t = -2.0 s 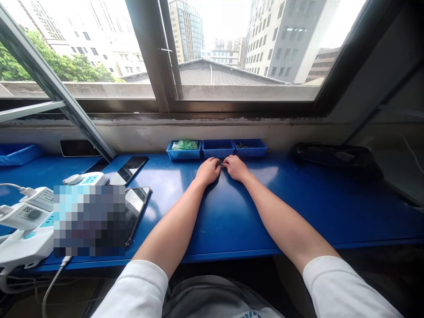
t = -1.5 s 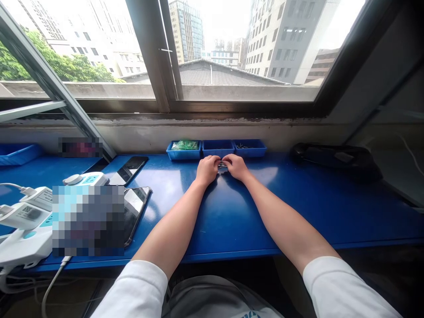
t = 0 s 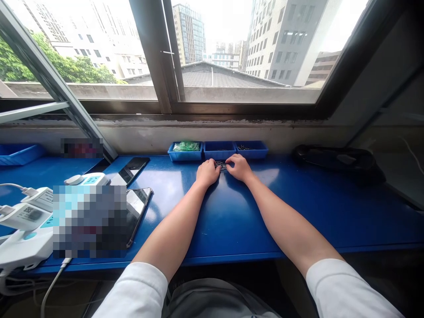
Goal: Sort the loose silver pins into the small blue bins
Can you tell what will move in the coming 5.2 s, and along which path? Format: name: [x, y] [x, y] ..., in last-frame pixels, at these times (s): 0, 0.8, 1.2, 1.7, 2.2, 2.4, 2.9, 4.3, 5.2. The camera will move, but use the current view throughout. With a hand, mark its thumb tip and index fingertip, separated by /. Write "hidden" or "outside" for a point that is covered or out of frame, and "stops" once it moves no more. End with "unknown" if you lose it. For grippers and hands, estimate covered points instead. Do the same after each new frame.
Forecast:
silver pin: hidden hidden [221, 163] [223, 163] [223, 152] [228, 149] hidden hidden hidden
silver pin: hidden hidden hidden hidden hidden hidden hidden [222, 162] [228, 147]
right hand: [229, 165]/[225, 164] [225, 167]/[223, 166] [224, 167]/[222, 167] [224, 164]/[222, 164] [224, 165]/[224, 153] [226, 164]/[228, 149] [226, 162]/[227, 153] [224, 168]/[222, 165] [227, 166]/[227, 150]

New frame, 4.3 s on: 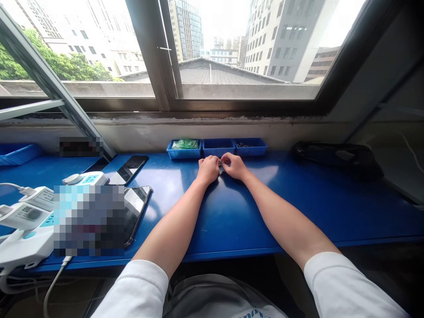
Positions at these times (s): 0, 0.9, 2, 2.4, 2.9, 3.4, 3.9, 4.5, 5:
silver pin: [221, 160] [227, 145] hidden hidden hidden hidden hidden hidden hidden
right hand: [223, 165]/[221, 162] [226, 163]/[226, 147] [225, 160]/[225, 153] [221, 165]/[222, 160] [222, 166]/[221, 164] [222, 165]/[221, 164] [224, 164]/[223, 163] [224, 160]/[223, 162] [221, 156]/[224, 158]

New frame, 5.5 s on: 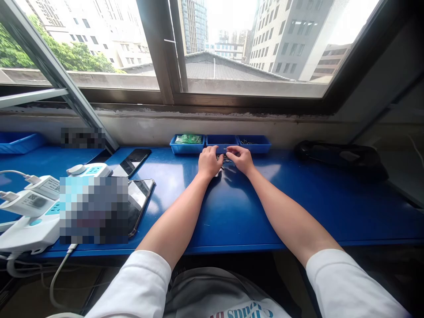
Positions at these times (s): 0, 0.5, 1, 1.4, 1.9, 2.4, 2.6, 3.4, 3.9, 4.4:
silver pin: hidden hidden hidden hidden hidden [223, 156] [224, 155] [246, 138] hidden hidden
left hand: [220, 155]/[218, 148] [217, 157]/[211, 152] [219, 160]/[215, 159] [224, 163]/[223, 161] [224, 163]/[224, 158] [222, 157]/[224, 159] [222, 156]/[224, 158] [218, 159]/[218, 154] [221, 161]/[220, 158] [224, 162]/[221, 160]
right hand: [227, 153]/[226, 149] [224, 159]/[229, 144] [223, 163]/[223, 158] [226, 161]/[224, 162] [227, 158]/[224, 159] [225, 157]/[225, 157] [226, 155]/[225, 155] [239, 152]/[245, 140] [231, 154]/[233, 148] [225, 160]/[225, 160]

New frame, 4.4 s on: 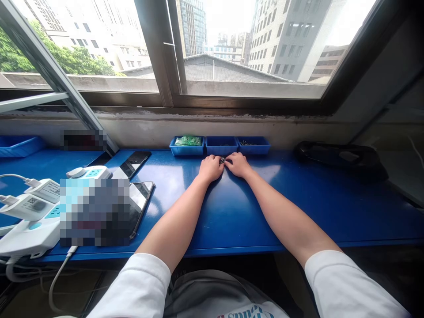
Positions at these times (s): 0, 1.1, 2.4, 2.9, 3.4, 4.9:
silver pin: hidden [225, 156] [224, 157] [239, 139] [240, 137] hidden
right hand: [225, 162]/[225, 161] [226, 156]/[229, 163] [230, 156]/[226, 157] [237, 154]/[239, 142] [235, 156]/[239, 141] [229, 156]/[227, 161]

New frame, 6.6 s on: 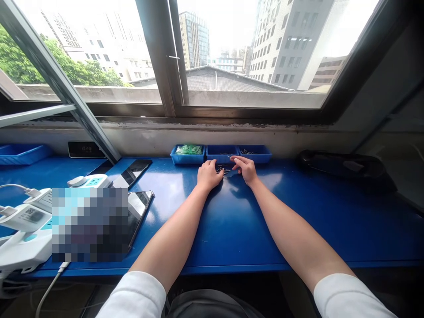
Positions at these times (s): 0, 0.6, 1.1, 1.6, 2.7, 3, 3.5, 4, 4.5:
silver pin: [229, 156] [235, 148] hidden hidden hidden hidden hidden hidden hidden
silver pin: hidden hidden hidden hidden [223, 165] [223, 166] [222, 166] [238, 148] [249, 147]
left hand: [223, 170]/[217, 160] [227, 175]/[219, 164] [209, 165]/[211, 159] [210, 171]/[208, 171] [219, 165]/[222, 165] [220, 165]/[222, 165] [218, 165]/[221, 167] [213, 165]/[212, 159] [215, 167]/[215, 162]
right hand: [235, 160]/[231, 158] [235, 167]/[236, 151] [232, 168]/[233, 154] [224, 175]/[219, 173] [226, 166]/[223, 168] [227, 165]/[224, 169] [227, 167]/[224, 164] [237, 162]/[239, 150] [239, 164]/[245, 150]

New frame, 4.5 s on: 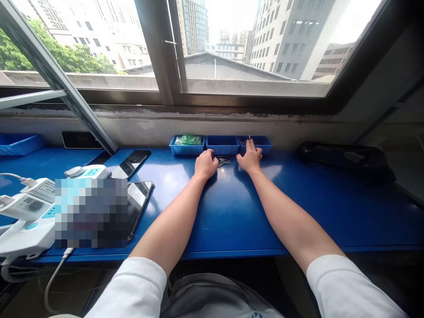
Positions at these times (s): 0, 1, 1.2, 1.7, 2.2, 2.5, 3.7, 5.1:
left hand: [215, 158]/[215, 153] [213, 160]/[216, 157] [213, 160]/[216, 160] [217, 160]/[217, 161] [221, 160]/[221, 158] [219, 157]/[221, 160] [219, 156]/[221, 156] [220, 160]/[220, 160]
right hand: [239, 155]/[246, 141] [243, 153]/[251, 143] [231, 159]/[227, 154] [225, 162]/[224, 163] [228, 159]/[226, 161] [225, 160]/[225, 160] [228, 157]/[226, 156] [230, 158]/[233, 143]

